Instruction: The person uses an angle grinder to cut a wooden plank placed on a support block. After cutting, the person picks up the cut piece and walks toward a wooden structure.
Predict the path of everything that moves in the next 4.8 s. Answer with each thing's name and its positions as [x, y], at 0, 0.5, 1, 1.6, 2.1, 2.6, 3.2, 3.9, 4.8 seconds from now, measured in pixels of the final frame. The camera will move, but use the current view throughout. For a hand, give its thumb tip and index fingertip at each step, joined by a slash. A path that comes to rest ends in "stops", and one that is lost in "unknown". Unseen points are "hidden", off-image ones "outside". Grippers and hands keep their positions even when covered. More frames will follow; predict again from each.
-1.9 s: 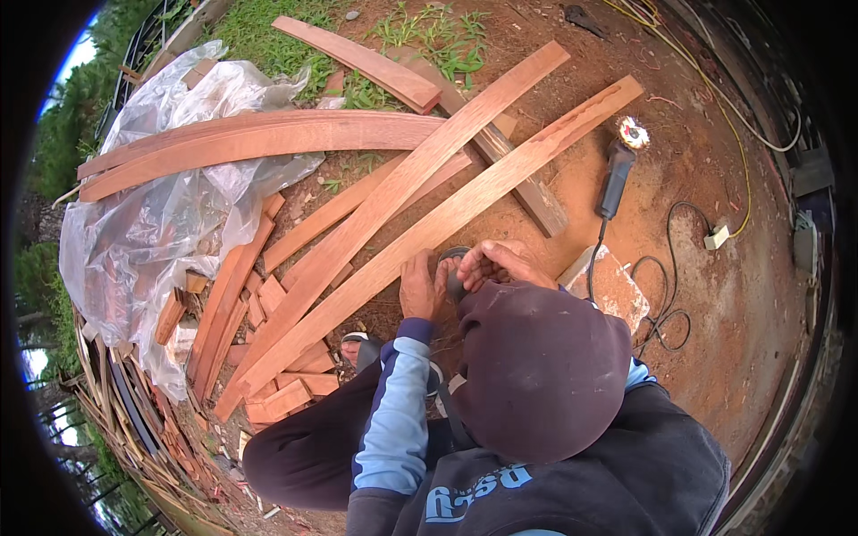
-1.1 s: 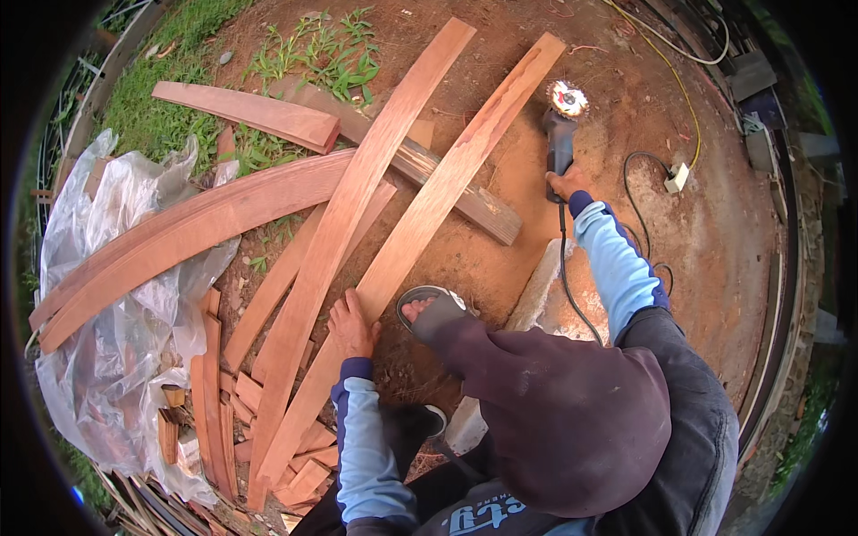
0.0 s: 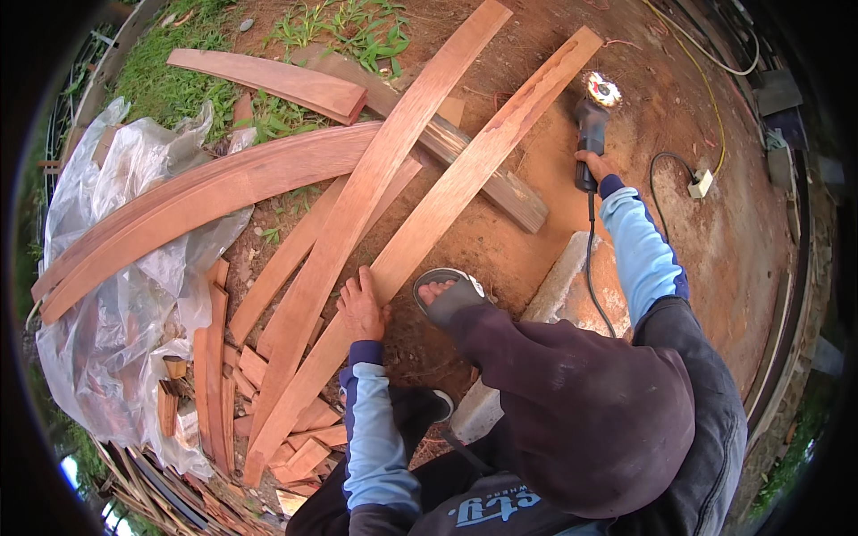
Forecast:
long pale wooden plank: [413, 241] [404, 257] [387, 280] [398, 287] [413, 260] stops
long reddish wooden plank: [350, 214] [350, 214] [350, 214] [350, 214] [309, 283] [324, 260] [356, 240] [352, 244] [310, 235]
left hand: [384, 311]/[362, 267] [391, 304]/[366, 271] [398, 296]/[369, 267] [404, 296]/[378, 270] [350, 275]/[312, 259] [327, 303]/[299, 280] [370, 267]/[343, 238] [368, 270]/[332, 252] [316, 286]/[279, 270]
right hand: [576, 153]/[581, 162] [579, 158]/[596, 163] [511, 219]/[506, 192] [431, 285]/[446, 273] [434, 281]/[446, 275] [430, 287]/[439, 287] [428, 294]/[434, 290] [428, 293]/[432, 289] [517, 288]/[512, 279]

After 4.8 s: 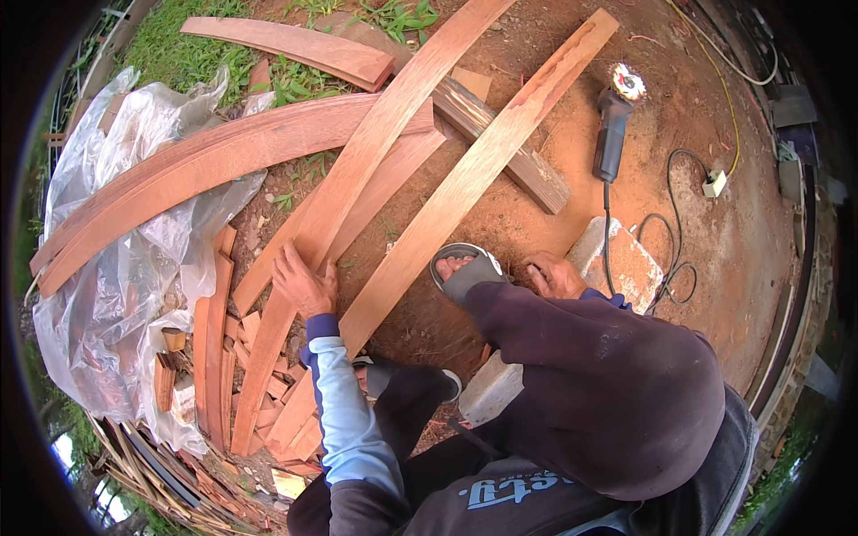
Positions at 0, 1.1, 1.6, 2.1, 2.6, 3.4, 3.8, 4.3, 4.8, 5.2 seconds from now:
angle grinder: [613, 129] [611, 126] [608, 117] [589, 134] [490, 157] [599, 174] [602, 180] [601, 182] [587, 173] [587, 158]
long pale wooden plank: [424, 233] [432, 214] [441, 199] [435, 224] stops
left hand: [326, 259]/[288, 240] [422, 256]/[398, 218] [414, 264]/[385, 228] [504, 208]/[490, 190] [534, 221]/[530, 194] [603, 249]/[597, 192] [606, 250]/[603, 216] [603, 248]/[600, 210] [599, 244]/[569, 184] [554, 225]/[511, 184]
right hand: [533, 269]/[527, 260] [591, 150]/[608, 151] [591, 143]/[595, 152] [578, 177]/[579, 172] [560, 203]/[539, 178] [633, 168]/[600, 161] [636, 168]/[596, 163] [634, 161]/[595, 158] [582, 169]/[573, 173] [578, 160]/[577, 158]

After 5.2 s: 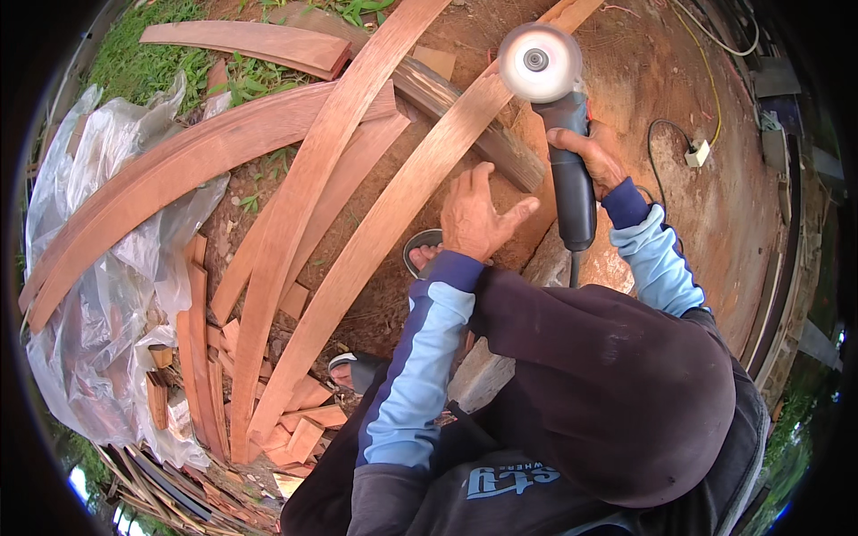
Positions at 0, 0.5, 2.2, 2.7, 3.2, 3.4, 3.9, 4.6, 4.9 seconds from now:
angle grinder: [564, 131] [559, 111] [558, 114] [558, 116] [558, 116] [557, 115] stops
left hand: [532, 205]/[484, 164] [416, 219]/[388, 172] unknown
right hand: [554, 135]/[553, 133] [567, 135]/[580, 108] [568, 141]/[574, 113] stops

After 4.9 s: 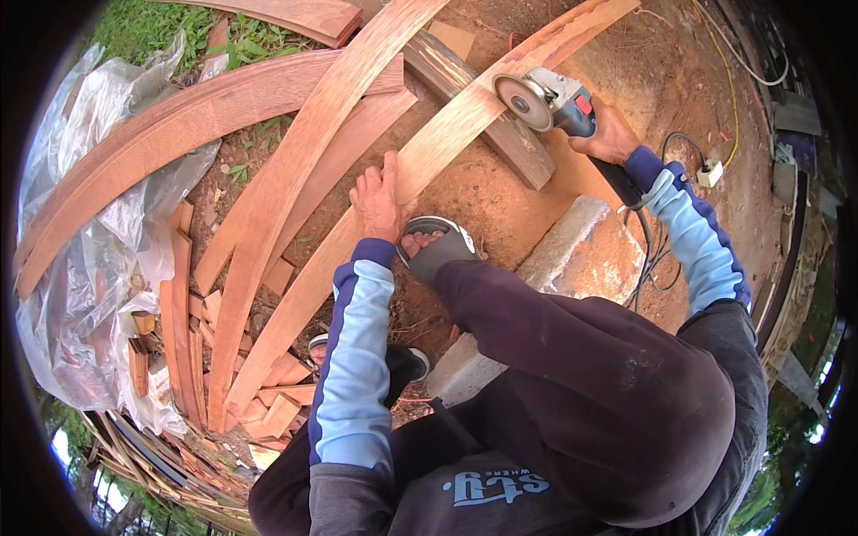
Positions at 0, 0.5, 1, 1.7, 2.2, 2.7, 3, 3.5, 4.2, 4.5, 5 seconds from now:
angle grinder: [570, 111] [570, 111] [568, 112] [565, 109] [564, 106] [564, 106] [563, 104] [563, 102] [561, 98] stops
long pale wooden plank: [367, 210] [368, 209] [366, 209] [359, 223] [359, 223] [358, 224] [358, 224] [356, 226] [354, 229] stops

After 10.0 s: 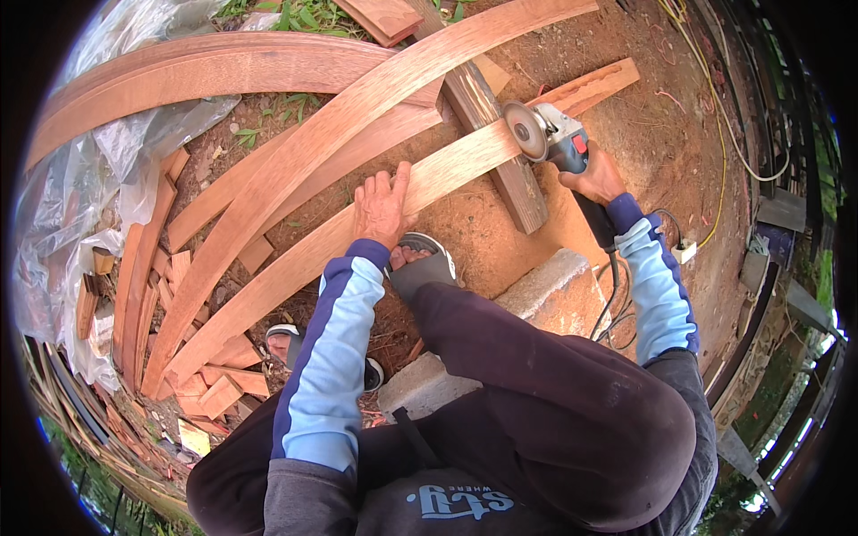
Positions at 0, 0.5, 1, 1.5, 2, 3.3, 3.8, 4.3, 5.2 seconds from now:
angle grinder: [566, 145] [599, 145] [638, 194] [642, 204] [634, 213] [607, 175] [599, 183] [602, 195] [599, 192]
long pale wooden plank: [334, 236] [334, 228] [335, 231] [320, 245] [320, 245] [320, 245] [320, 245] [311, 254] [269, 270]
short wood piece with dark streak: [586, 91] [586, 91] [586, 91] [598, 80] [528, 101] [133, 354] [121, 304] stops
left hand: [408, 218]/[404, 163] [410, 218]/[399, 162] [499, 166]/[479, 121] [525, 138]/[518, 98] [461, 165]/[432, 133] [145, 306]/[167, 303] [246, 229]/[226, 225] [321, 274]/[308, 226] [250, 252]/[226, 210]
right hand: [565, 174]/[583, 156] [589, 162]/[604, 152] [636, 188]/[634, 191] [646, 198]/[634, 198] [644, 201]/[632, 199] [619, 148]/[600, 155] [607, 165]/[596, 163] [605, 179]/[595, 178] [603, 181]/[586, 183]

